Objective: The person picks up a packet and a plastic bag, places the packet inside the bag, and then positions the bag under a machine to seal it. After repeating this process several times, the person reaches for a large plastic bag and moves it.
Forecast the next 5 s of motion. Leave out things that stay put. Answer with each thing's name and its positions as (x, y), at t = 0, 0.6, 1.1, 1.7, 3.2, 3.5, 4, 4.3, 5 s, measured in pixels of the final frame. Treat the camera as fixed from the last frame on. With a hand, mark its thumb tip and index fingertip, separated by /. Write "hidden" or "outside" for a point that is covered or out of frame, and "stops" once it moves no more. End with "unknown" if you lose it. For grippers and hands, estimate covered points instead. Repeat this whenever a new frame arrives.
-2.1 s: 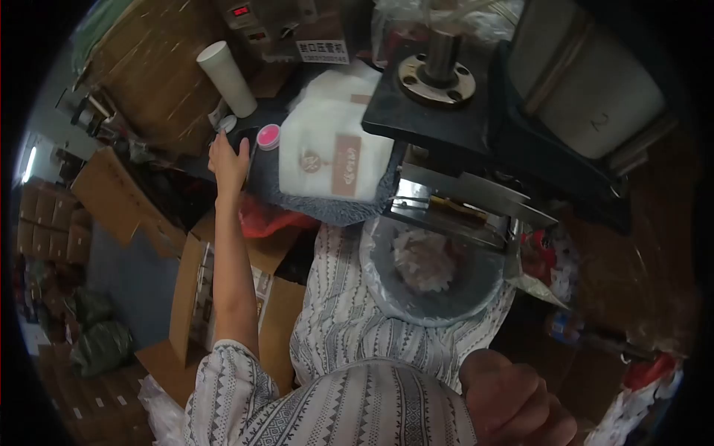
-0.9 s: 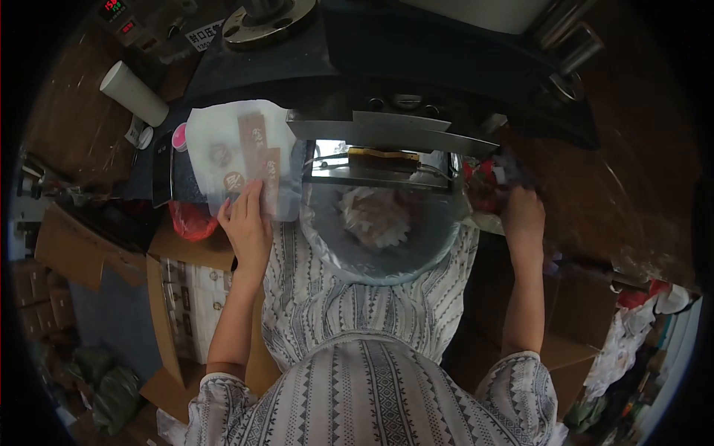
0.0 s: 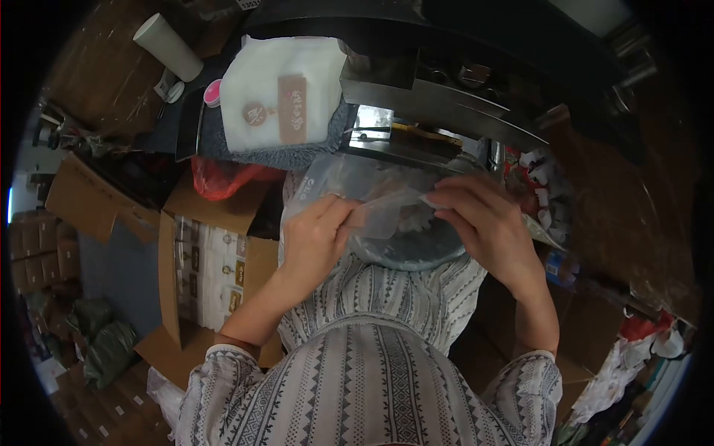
clear pouch with gold label: (351, 195) (415, 201) (414, 193) hidden hidden hidden hidden hidden hidden
clear pouch with gold label: (276, 110) (276, 110) (287, 151) (349, 191) (410, 192) (410, 192) hidden hidden hidden
clear pouch with gold label: hidden hidden (276, 109) (276, 109) (200, 143) (284, 143) (341, 191) (406, 211) (418, 184)
clear pouch with gold label: hidden hidden hidden hidden (275, 110) (275, 110) (275, 110) (275, 110) (277, 146)
small white plastic spout: hidden hidden hidden (484, 185) (426, 146) hidden hidden hidden hidden
small white plastic spout: hidden hidden hidden hidden (423, 179) (439, 173) (406, 199) (428, 150) hidden
left hand: (354, 216)/(356, 208) (410, 160)/(413, 179) (298, 173)/(293, 159) (350, 206)/(350, 198) (210, 158)/(202, 157) (291, 172)/(291, 151) (352, 212)/(356, 201) (406, 195)/(406, 200) (289, 178)/(287, 160)
right hand: (445, 210)/(439, 192) (521, 171)/(529, 153) (532, 183)/(528, 169) (494, 191)/(497, 172) (425, 193)/(425, 167) (436, 187)/(439, 165) (415, 207)/(411, 184) (456, 185)/(461, 162) (519, 186)/(522, 173)

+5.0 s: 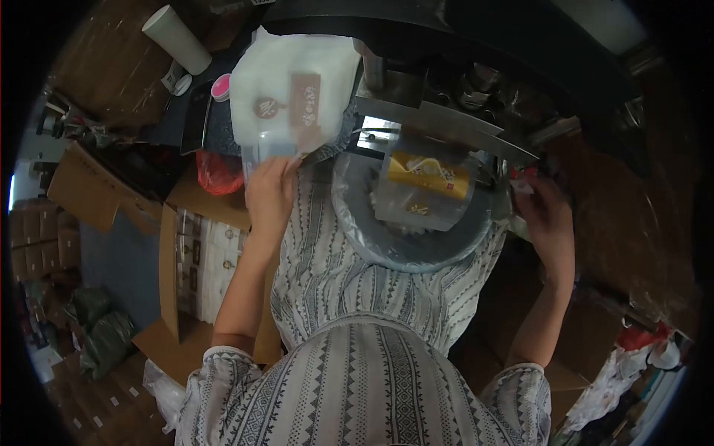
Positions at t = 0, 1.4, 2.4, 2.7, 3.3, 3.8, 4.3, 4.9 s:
clear pouch with gold label: (284, 143) (417, 192) hidden hidden hidden hidden hidden hidden
clear pouch with gold label: (288, 104) (312, 172) (421, 195) (421, 195) (421, 195) hidden hidden hidden
clear pouch with gold label: hidden (285, 108) (287, 109) (294, 154) (301, 165) (416, 214) (424, 191) (424, 191)
clear pouch with gold label: hidden hidden hidden (286, 112) (286, 112) (286, 112) (296, 124) (344, 180)
small white plastic spout: hidden hidden hidden (483, 190) (421, 180) (437, 148) hidden hidden
left hand: (295, 176)/(294, 158) (314, 188)/(316, 179) (312, 141)/(306, 120) (307, 180)/(303, 172) (304, 186)/(307, 169) (408, 194)/(406, 199) (329, 164)/(318, 130) (339, 192)/(341, 182)
right hand: (524, 193)/(528, 180) (488, 197)/(496, 188) (534, 207)/(535, 195) (485, 204)/(491, 183) (431, 188)/(430, 169) (469, 186)/(473, 164) (537, 183)/(537, 171) (474, 195)/(476, 176)

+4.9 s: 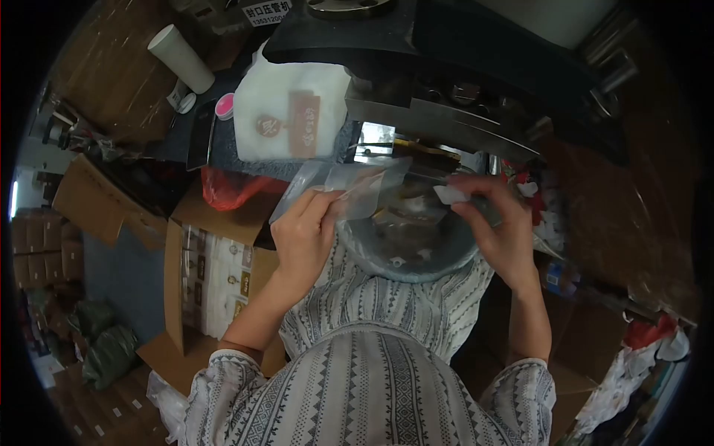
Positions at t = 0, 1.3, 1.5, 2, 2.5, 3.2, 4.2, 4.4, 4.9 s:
clear pouch with gold label: (340, 191) (406, 218) hidden hidden hidden hidden hidden hidden hidden
clear pouch with gold label: (287, 126) (325, 188) (362, 205) (418, 210) (418, 207) hidden hidden hidden hidden
clear pouch with gold label: hidden (285, 124) (285, 124) (285, 124) (289, 161) (401, 226) (405, 224) hidden hidden
clear pouch with gold label: hidden hidden hidden hidden (288, 122) (288, 122) (332, 195) (398, 221) (413, 206)
small white plastic spout: hidden (401, 194) (407, 214) hidden hidden hidden hidden hidden hidden
small white plastic spout: hidden hidden hidden hidden hidden hidden (397, 200) (423, 176) (425, 165)
left hand: (338, 204)/(340, 195) (316, 208)/(316, 197) (365, 231)/(369, 222) (403, 174)/(402, 177) (298, 190)/(302, 170) (397, 221)/(395, 214) (331, 213)/(334, 204) (390, 218)/(390, 215) (319, 155)/(297, 124)
right hand: (463, 201)/(464, 183) (415, 206)/(409, 185) (412, 229)/(401, 197) (527, 176)/(536, 163) (526, 198)/(531, 185) (441, 210)/(430, 184) (413, 200)/(408, 176) (438, 198)/(437, 178) (521, 175)/(527, 160)

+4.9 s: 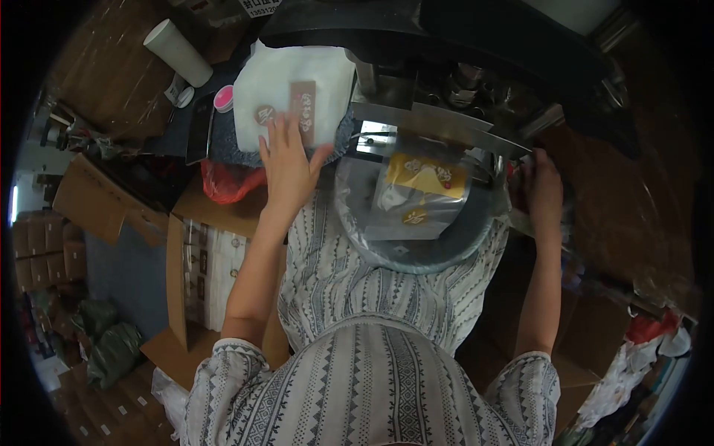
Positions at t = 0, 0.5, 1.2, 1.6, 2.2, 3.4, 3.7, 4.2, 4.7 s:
clear pouch with gold label: (286, 114) (325, 177) (419, 201) (420, 198) hidden hidden hidden hidden hidden
clear pouch with gold label: hidden (290, 115) (290, 115) (300, 142) (349, 182) (422, 199) (422, 199) hidden hidden
clear pouch with gold label: hidden hidden hidden hidden (300, 125) (280, 157) (334, 189) (421, 205) (420, 200)
clear pouch with gold label: hidden hidden hidden hidden hidden (285, 113) (285, 113) (285, 113) (292, 154)
small white plastic spout: hidden hidden hidden hidden (452, 185) (438, 152) (434, 144) hidden hidden
small white plastic spout: hidden hidden hidden hidden hidden hidden (441, 190) (434, 139) hidden
left hand: (321, 145)/(297, 114) (313, 196)/(316, 186) (416, 174)/(416, 185) (318, 172)/(311, 146) (341, 196)/(341, 190) (294, 174)/(292, 167) (338, 197)/(343, 192) (421, 174)/(420, 180) (307, 175)/(305, 156)
right hand: (526, 166)/(532, 150) (441, 195)/(439, 172) (515, 175)/(524, 156) (530, 185)/(528, 176) (448, 195)/(451, 172) (540, 192)/(542, 185) (449, 198)/(451, 177) (489, 190)/(493, 173) (522, 197)/(525, 179)

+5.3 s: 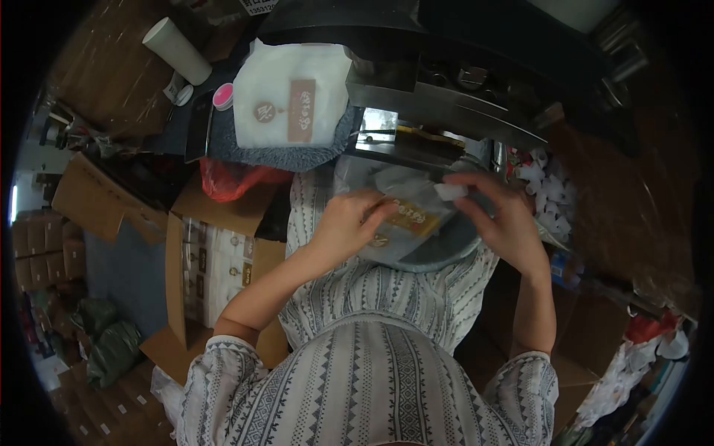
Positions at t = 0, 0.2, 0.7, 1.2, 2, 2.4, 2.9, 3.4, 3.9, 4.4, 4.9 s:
clear pouch with gold label: (395, 216) (392, 194) (417, 208) (421, 195) hidden hidden hidden hidden hidden hidden hidden
clear pouch with gold label: (283, 111) (283, 111) (283, 111) (293, 115) (376, 193) (417, 200) (419, 194) hidden hidden hidden hidden
clear pouch with gold label: hidden hidden hidden hidden (286, 113) (286, 113) (287, 151) (350, 194) (419, 199) (419, 193) hidden
clear pouch with gold label: hidden hidden hidden hidden hidden hidden (286, 108) (286, 108) (286, 108) (286, 108) (292, 127)
small white plastic spout: (451, 192) (457, 193) (437, 145) hidden hidden hidden hidden hidden hidden hidden hidden
small white plastic spout: hidden hidden hidden hidden hidden hidden (535, 164) (420, 197) hidden hidden hidden
left hand: (390, 210)/(389, 205) (388, 203)/(383, 199) (413, 187)/(409, 196) (335, 159)/(321, 128) (383, 218)/(386, 211) (412, 153)/(417, 166) (303, 178)/(302, 167) (358, 209)/(358, 200) (416, 158)/(419, 169) (328, 104)/(308, 71) (325, 166)/(318, 135)
right hand: (461, 205)/(451, 181) (472, 202)/(460, 179) (484, 195)/(483, 163) (525, 184)/(525, 167) (432, 210)/(421, 185) (511, 163)/(514, 149) (530, 183)/(529, 178) (427, 199)/(425, 175) (521, 175)/(529, 155) (525, 176)/(525, 168) (523, 183)/(531, 169)

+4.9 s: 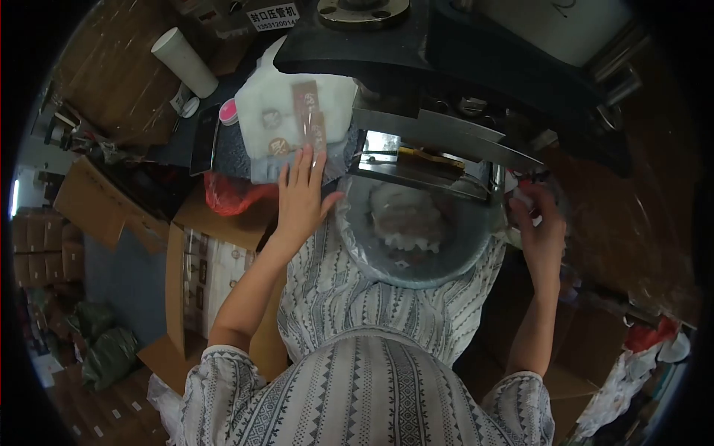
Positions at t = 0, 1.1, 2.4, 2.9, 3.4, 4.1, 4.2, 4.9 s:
clear pouch with gold label: (298, 146) (418, 211) hidden hidden hidden hidden hidden hidden
clear pouch with gold label: (289, 110) (289, 110) (419, 216) (419, 212) hidden hidden hidden hidden
clear pouch with gold label: hidden hidden (297, 120) (297, 120) (303, 164) (348, 213) (358, 217) (419, 214)
small white plastic spout: hidden hidden hidden hidden hidden (460, 210) (433, 216) hidden
left hand: (328, 185)/(322, 155) (363, 147)/(351, 136) (421, 184)/(422, 195) (324, 104)/(310, 85) (320, 193)/(315, 161) (333, 224)/(339, 214) (342, 231)/(347, 219) (344, 154)/(323, 133)
right hand: (520, 202)/(527, 188) (514, 180)/(511, 176) (482, 220)/(485, 196) (532, 219)/(535, 209) (524, 218)/(533, 210) (470, 217)/(470, 195) (444, 222)/(441, 200) (511, 200)/(510, 193)

